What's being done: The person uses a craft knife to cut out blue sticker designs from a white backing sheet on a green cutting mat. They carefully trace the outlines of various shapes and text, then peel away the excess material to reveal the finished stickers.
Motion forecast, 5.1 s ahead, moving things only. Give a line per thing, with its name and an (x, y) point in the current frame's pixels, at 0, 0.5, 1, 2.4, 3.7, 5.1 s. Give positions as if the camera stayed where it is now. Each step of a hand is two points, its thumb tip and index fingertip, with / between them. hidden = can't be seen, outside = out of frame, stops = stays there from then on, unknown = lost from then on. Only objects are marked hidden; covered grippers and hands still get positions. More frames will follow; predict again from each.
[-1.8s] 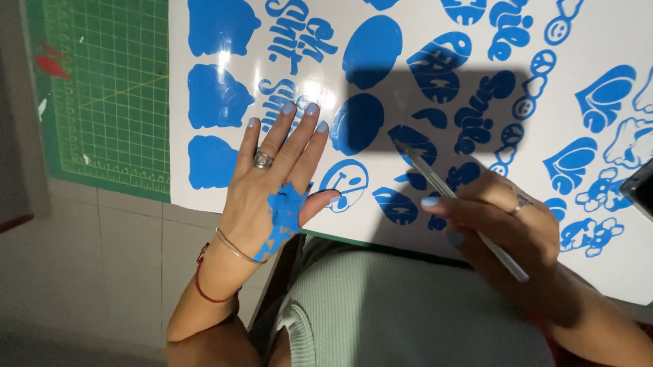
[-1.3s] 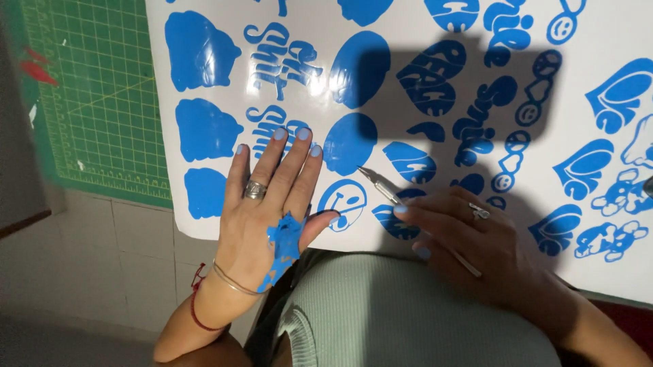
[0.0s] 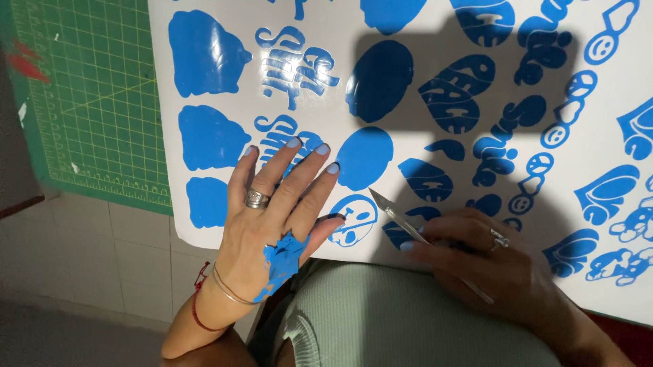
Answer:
silver craft knife: (431, 246) (453, 229) (443, 233) (429, 232) (433, 236) (455, 227)
left hand: (347, 214)/(334, 171) (370, 223)/(373, 182) (361, 222)/(372, 183) (251, 141)/(200, 73) (190, 140)/(96, 60) (196, 136)/(123, 55)
right hand: (430, 261)/(420, 252) (449, 247)/(440, 232) (442, 250)/(426, 234) (429, 256)/(409, 232) (427, 262)/(410, 235) (433, 234)/(433, 228)

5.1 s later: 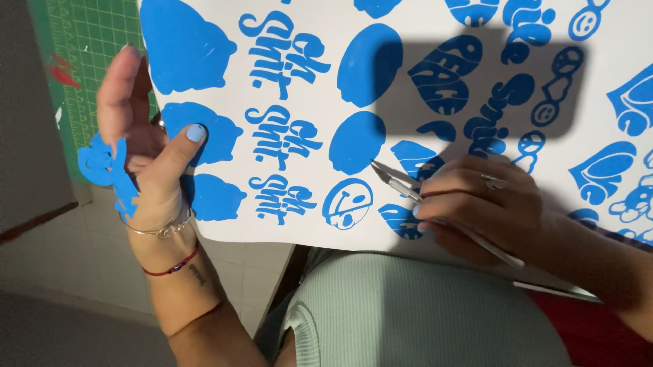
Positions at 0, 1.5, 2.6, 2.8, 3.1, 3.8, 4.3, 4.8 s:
silver craft knife: (446, 213) (441, 221) (439, 207) (441, 203) (443, 200) (444, 191) (440, 190) (442, 186)
left hand: (196, 132)/(129, 60) (208, 127)/(152, 59) (199, 120)/(140, 48) (204, 113)/(149, 46) (315, 152)/(314, 143) (323, 159)/(352, 143) (332, 161)/(354, 147) (361, 158)/(351, 146)
right hand: (425, 221)/(424, 214) (412, 227)/(424, 223) (417, 209)/(418, 206) (419, 202)/(422, 200) (423, 197)/(421, 193) (431, 197)/(422, 185) (429, 189)/(416, 182) (421, 186)/(417, 177)

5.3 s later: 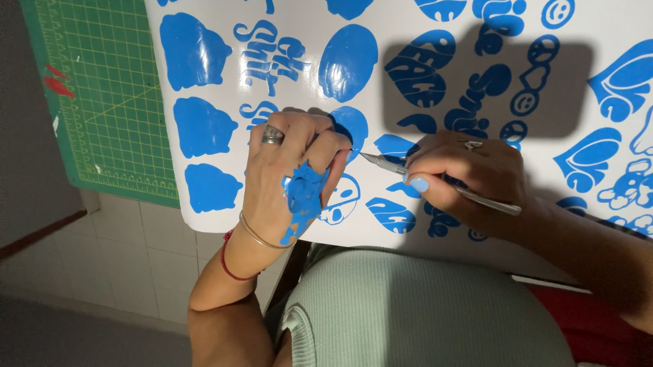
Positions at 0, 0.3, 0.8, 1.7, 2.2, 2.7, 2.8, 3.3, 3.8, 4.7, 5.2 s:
silver craft knife: (440, 181) (436, 183) (433, 182) (431, 176) (432, 178) (425, 184) (424, 184) (420, 189) (401, 211) (394, 209) (394, 211)
small blue vinyl scrap: (347, 152) (347, 152) (350, 153) (348, 153) (342, 152) (335, 155) (334, 154) (325, 155) stops
left hand: (340, 142)/(342, 139) (340, 144)/(342, 138) (354, 150)/(344, 139) (364, 157)/(342, 144) (339, 148)/(330, 145) (321, 146)/(313, 145) (319, 145)/(312, 146) (315, 148)/(310, 143) (314, 158)/(308, 152) (314, 140)/(315, 135) (319, 148)/(318, 145)
right hand: (418, 176)/(411, 172) (420, 179)/(413, 172) (418, 180)/(406, 174) (416, 177)/(404, 172) (415, 177)/(405, 173) (408, 184)/(399, 181) (408, 186)/(398, 180) (405, 191)/(396, 184) (383, 215)/(382, 208) (382, 215)/(373, 206) (382, 220)/(376, 210)

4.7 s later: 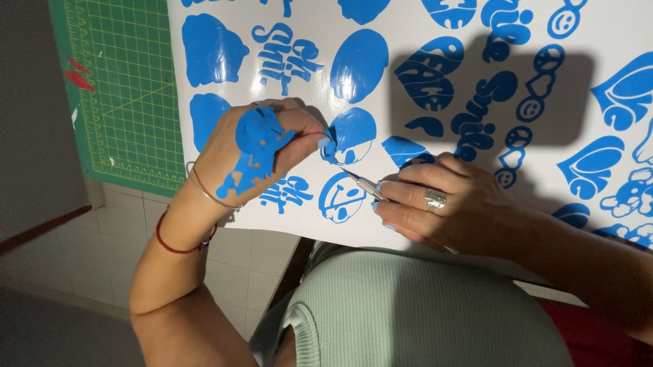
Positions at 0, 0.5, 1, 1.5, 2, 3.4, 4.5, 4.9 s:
silver craft knife: (399, 209) (399, 210) (393, 205) (398, 200) (411, 195) (397, 204) stops
small blue vinyl scrap: (330, 150) (334, 149) (335, 148) (341, 154) (338, 153) (335, 149) (342, 159) (344, 161)
left hand: (324, 137)/(324, 133) (329, 145)/(327, 143) (328, 144)/(324, 142) (331, 154)/(329, 148) (327, 149)/(329, 145) (327, 149)/(324, 145) (320, 137)/(317, 140) (352, 171)/(335, 151)
right hand: (387, 215)/(379, 205) (386, 219)/(382, 209) (382, 209)/(374, 195) (388, 217)/(379, 193) (408, 204)/(390, 186) (388, 216)/(379, 197) (388, 206)/(378, 198) (388, 209)/(380, 197)

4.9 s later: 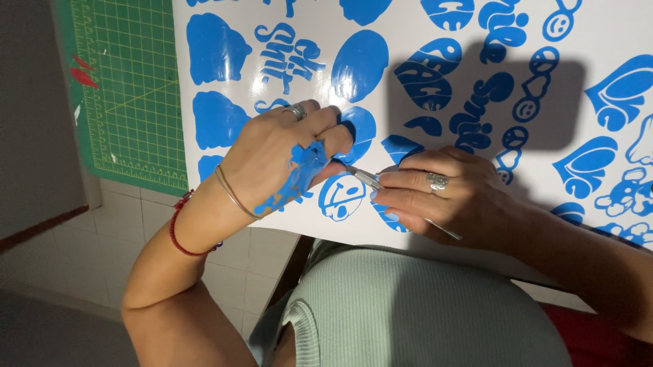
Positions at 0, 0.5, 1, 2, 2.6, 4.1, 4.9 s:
silver craft knife: (401, 202) (399, 201) (399, 201) (399, 202) (430, 198) (431, 194) (427, 191)
small blue vinyl scrap: (346, 156) (340, 149) (338, 146) (336, 138) (340, 123) hidden hidden
left hand: (354, 166)/(337, 146) (338, 149)/(336, 147) (331, 149)/(328, 147) (320, 138)/(324, 136) (322, 137)/(344, 125) (340, 153)/(340, 119) (337, 152)/(340, 116)
right hand: (389, 205)/(381, 193) (389, 204)/(379, 194) (391, 209)/(380, 195) (391, 202)/(380, 195) (417, 225)/(405, 193) (410, 217)/(410, 189) (411, 193)/(413, 187)

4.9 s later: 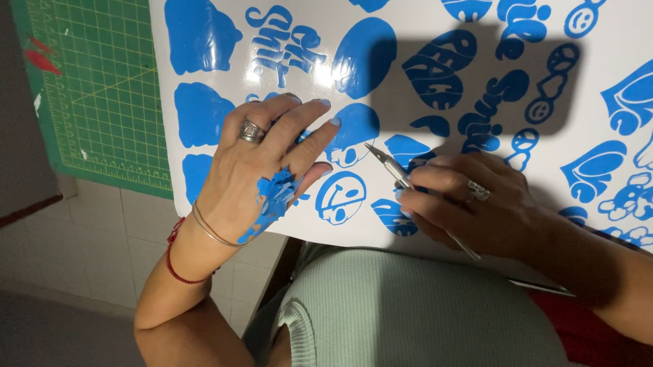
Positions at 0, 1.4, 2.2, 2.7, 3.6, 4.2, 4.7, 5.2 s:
silver craft knife: (422, 201) (436, 189) (433, 192) (425, 188) (435, 178) (433, 178) (431, 181) (421, 185)
rounded blue vinyl scrap: (357, 122) (357, 122) (357, 122) (357, 122) (353, 122) (334, 126) stops
left hand: (330, 160)/(334, 123) (334, 146)/(347, 126) (346, 155)/(360, 123) (339, 147)/(358, 126) (354, 126)/(345, 119) (329, 128)/(328, 120) (325, 130)/(320, 124) (329, 128)/(327, 120)
right hand: (406, 201)/(408, 196) (414, 184)/(406, 178) (411, 195)/(402, 180) (410, 191)/(394, 169) (428, 174)/(410, 161) (422, 171)/(406, 160) (416, 176)/(402, 162) (407, 190)/(396, 170)

